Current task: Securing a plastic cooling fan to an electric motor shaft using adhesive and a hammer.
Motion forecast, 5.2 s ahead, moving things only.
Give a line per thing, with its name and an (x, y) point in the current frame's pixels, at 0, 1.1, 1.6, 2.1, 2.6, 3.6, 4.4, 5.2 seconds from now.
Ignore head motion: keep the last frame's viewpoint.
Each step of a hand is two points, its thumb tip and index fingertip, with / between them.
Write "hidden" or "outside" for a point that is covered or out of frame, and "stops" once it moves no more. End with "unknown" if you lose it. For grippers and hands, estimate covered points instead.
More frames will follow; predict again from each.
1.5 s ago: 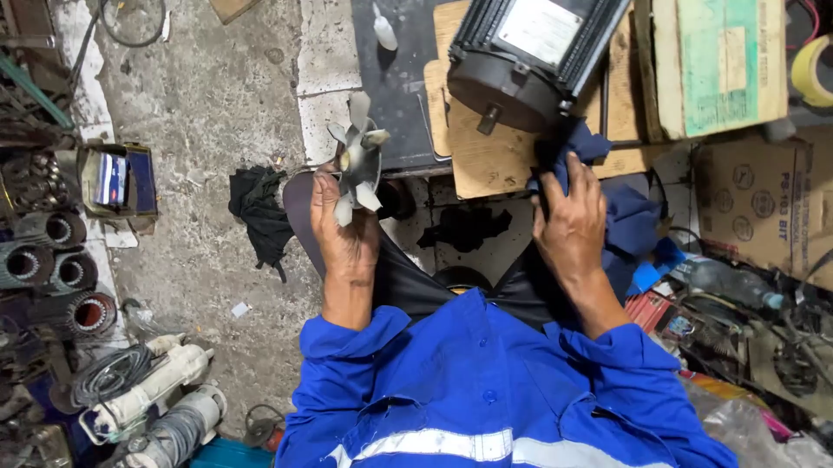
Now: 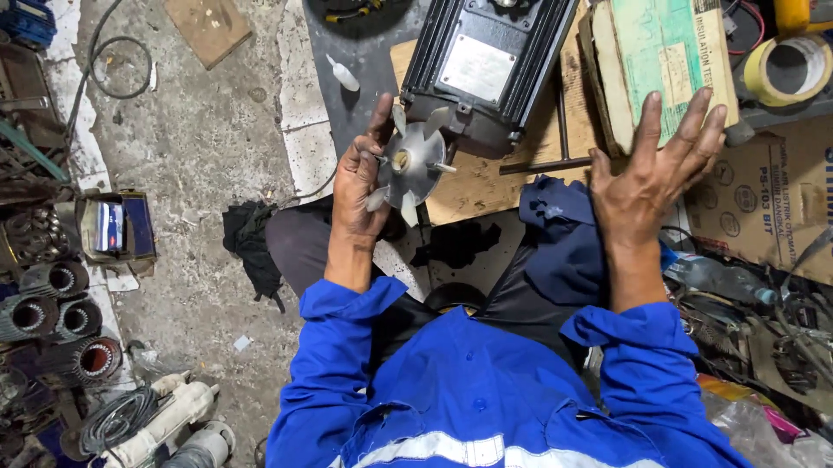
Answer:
grey plastic cooling fan: (411, 161) (421, 157) (418, 168) (443, 181) (455, 216) (455, 259) (517, 234) (534, 218)
black electric motor: (485, 58) (489, 59) (478, 62) (478, 61) (475, 78) stops
left hand: (369, 156)/(376, 163) (382, 147)/(380, 155) (380, 156)/(375, 165) (409, 177)/(401, 179) (415, 230)/(405, 221) (431, 258)/(417, 211) (464, 162)/(477, 172) (479, 153)/(489, 176)
right hand: (591, 132)/(652, 91) (452, 155)/(550, 87) (449, 153)/(525, 76) (469, 150)/(535, 58) (515, 244)/(518, 206) (487, 283)/(509, 259) (542, 238)/(559, 222) (549, 227)/(557, 220)

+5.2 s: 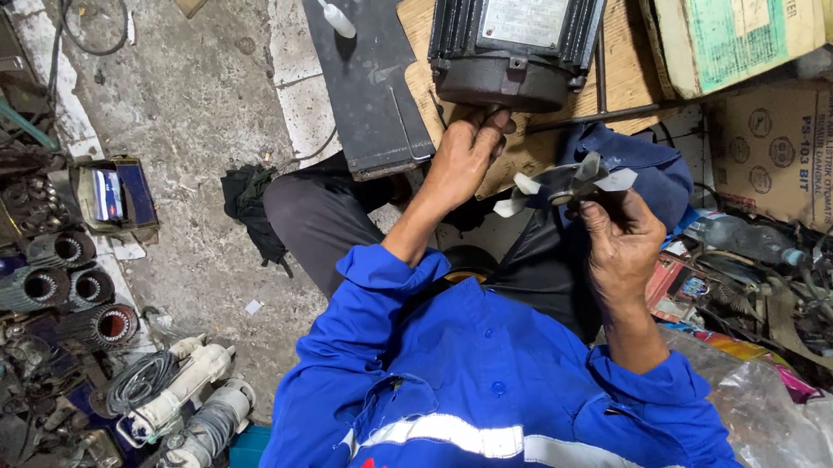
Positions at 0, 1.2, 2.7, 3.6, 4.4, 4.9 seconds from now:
grey plastic cooling fan: (564, 189) (560, 184) (550, 177) (563, 170) (563, 167) (555, 164)
left hand: (503, 113)/(513, 139) (496, 125)/(491, 165) (492, 137)/(483, 170) stops

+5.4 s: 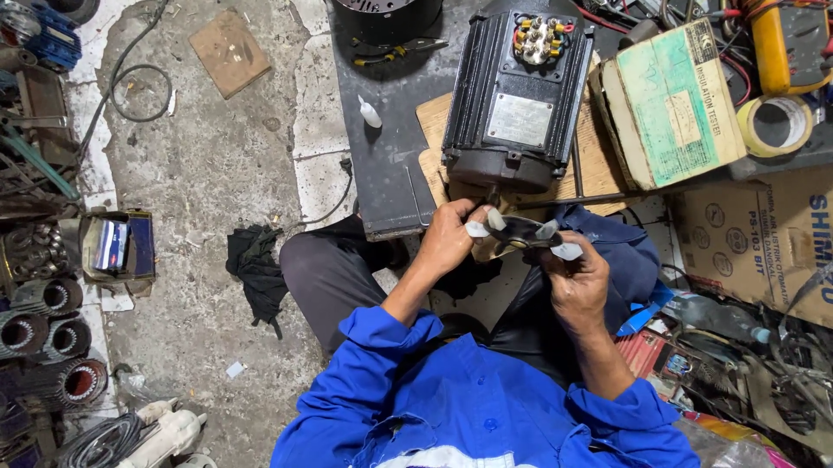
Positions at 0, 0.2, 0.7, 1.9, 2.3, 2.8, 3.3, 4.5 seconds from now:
grey plastic cooling fan: (523, 233) (521, 232) (506, 239) (492, 227) (495, 235) (499, 241) (518, 221) (588, 198)
left hand: (488, 209)/(481, 231) (488, 212)/(481, 230) (464, 246)/(474, 218) (476, 225)/(465, 210) (477, 229)/(469, 217) (484, 233)/(484, 216) (512, 235)/(508, 181) (572, 210)/(577, 132)
right hand: (540, 253)/(550, 244) (537, 252)/(546, 245) (521, 259)/(530, 251) (507, 246)/(543, 208) (519, 244)/(539, 223) (503, 250)/(530, 226) (527, 232)/(555, 216) (598, 214)/(651, 201)

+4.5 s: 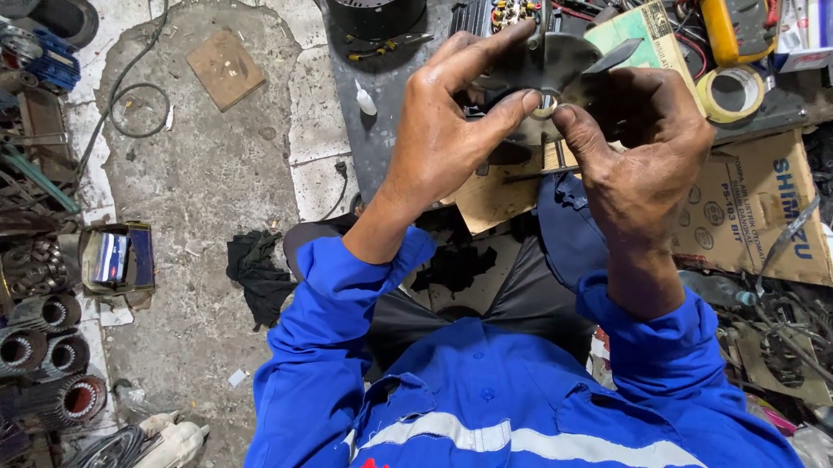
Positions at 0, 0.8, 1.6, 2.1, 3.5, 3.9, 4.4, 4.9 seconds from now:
grey plastic cooling fan: (547, 91) (506, 115) (478, 181) (479, 175) (478, 177) (479, 176) (478, 179) (477, 185)
left hand: (533, 102)/(528, 24) (495, 132)/(478, 89) (462, 185)/(453, 165) (462, 178)/(454, 157) (464, 173)/(458, 155) (464, 171)/(458, 159) stops
right hand: (558, 109)/(601, 88) (516, 132)/(546, 119) (484, 183)/(503, 173) (485, 177)/(507, 170) (478, 178)/(508, 173) (482, 173)/(506, 168) (482, 179)/(500, 178) (485, 188)/(502, 187)

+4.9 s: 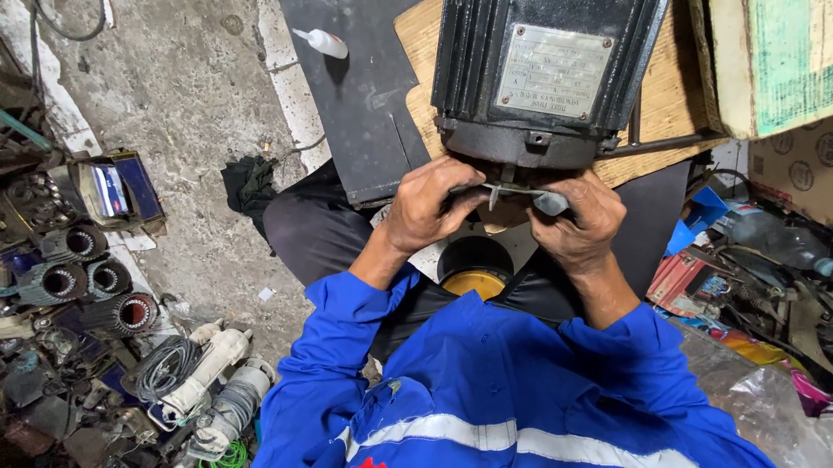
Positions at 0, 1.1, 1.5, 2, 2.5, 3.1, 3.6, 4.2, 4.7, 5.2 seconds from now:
grey plastic cooling fan: (508, 192) (508, 193) (505, 192) (504, 193) (502, 189) (508, 194) (519, 189) (517, 185) (504, 188) (548, 215)
left hand: (486, 188)/(477, 177) (487, 194)/(478, 175) (488, 194)/(478, 177) (486, 192)/(477, 174) (491, 204)/(484, 188) (403, 201)/(398, 184) (522, 218)/(484, 191) (521, 206)/(495, 189) (515, 195)/(501, 189) (536, 197)/(532, 199)
right hand: (519, 190)/(544, 190) (526, 187)/(550, 197) (523, 187)/(549, 193) (517, 192)/(548, 195) (634, 175)/(628, 135) (768, 195)/(790, 184) (693, 254)/(706, 234) (601, 272)/(604, 257) (615, 160)/(613, 158) (568, 138)/(565, 135)

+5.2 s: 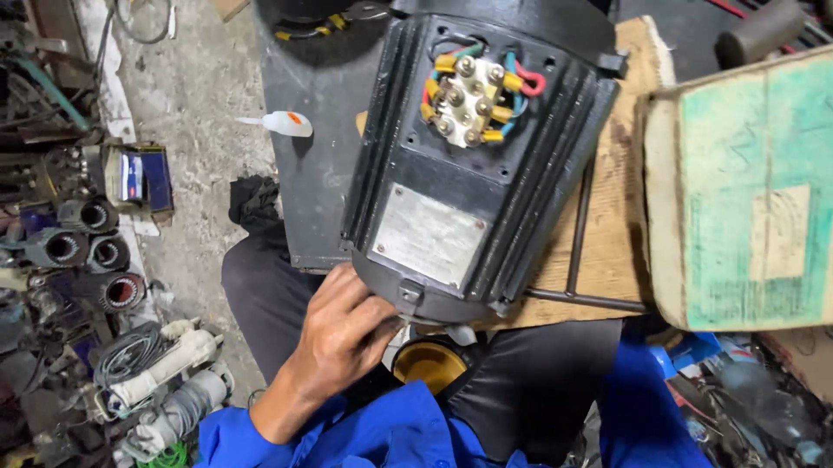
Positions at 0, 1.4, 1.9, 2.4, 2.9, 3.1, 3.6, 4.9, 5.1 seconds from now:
green and cream insulation tester box: (742, 202) (742, 202) (754, 165) hidden hidden hidden hidden hidden hidden
metal hammer: (764, 34) (764, 34) (764, 34) (764, 34) (764, 34) (787, 180) hidden (494, 420) (501, 409)
left hand: (412, 309)/(405, 311) (399, 357)/(388, 351) (403, 345)/(391, 330) (406, 342)/(391, 330) (405, 340)/(389, 327) (405, 346)/(390, 330) (374, 344)/(367, 341) (386, 322)/(375, 324) (385, 320)/(376, 320)
right hand: (558, 216)/(559, 211) (783, 346)/(813, 309) (768, 283)/(830, 275) unknown

